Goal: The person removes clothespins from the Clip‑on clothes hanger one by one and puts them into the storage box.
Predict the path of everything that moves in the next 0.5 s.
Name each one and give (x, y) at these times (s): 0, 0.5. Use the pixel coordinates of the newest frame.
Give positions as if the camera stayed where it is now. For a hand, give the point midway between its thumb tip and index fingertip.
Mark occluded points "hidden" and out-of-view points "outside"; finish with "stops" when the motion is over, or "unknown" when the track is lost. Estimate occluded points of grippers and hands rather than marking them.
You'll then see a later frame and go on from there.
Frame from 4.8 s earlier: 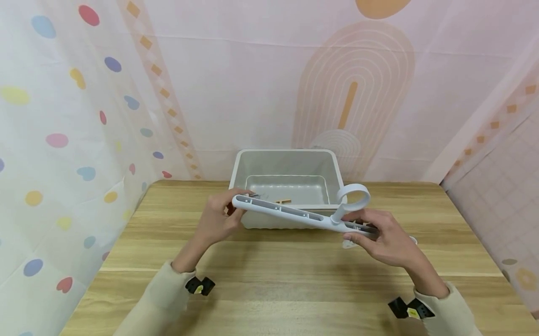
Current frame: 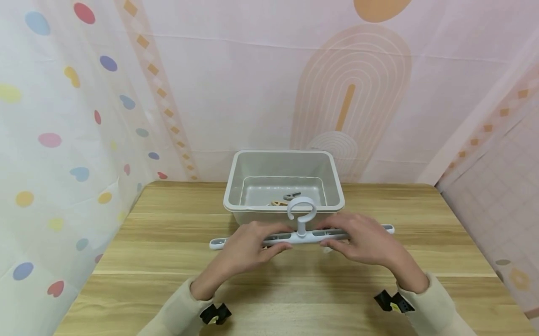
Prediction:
pale blue clip-on hanger: (302, 237) (285, 237)
left hand: (281, 240) (266, 241)
right hand: (305, 237) (316, 226)

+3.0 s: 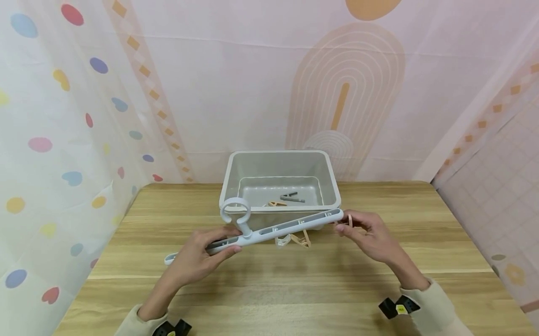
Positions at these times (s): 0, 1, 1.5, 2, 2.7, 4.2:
pale pink clothespin: (345, 222) (350, 223) (353, 223) (356, 225) (357, 231) (347, 176)
right hand: (323, 227) (328, 228) (329, 229) (335, 233) (341, 238) (328, 182)

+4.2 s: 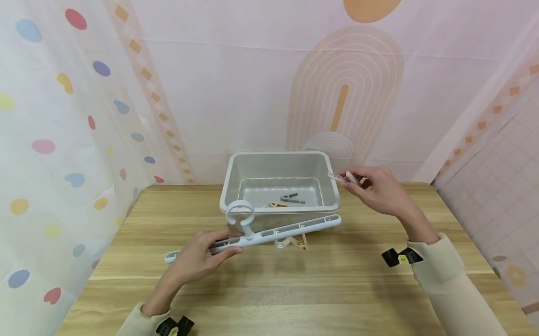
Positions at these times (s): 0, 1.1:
pale pink clothespin: (346, 178) (319, 154)
right hand: (328, 183) (306, 161)

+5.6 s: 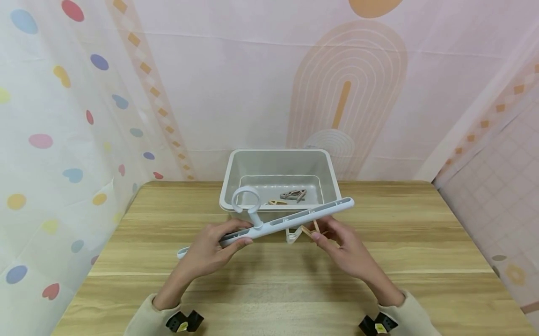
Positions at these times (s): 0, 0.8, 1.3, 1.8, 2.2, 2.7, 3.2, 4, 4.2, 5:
light orange clothespin: (312, 230) (318, 229) (321, 227) (322, 228) (326, 229) (335, 221) (348, 199) (348, 173) (346, 169) (332, 152)
right hand: (297, 227) (303, 229) (309, 225) (310, 224) (311, 222) (323, 219) (333, 203) (334, 178) (333, 173) (320, 156)

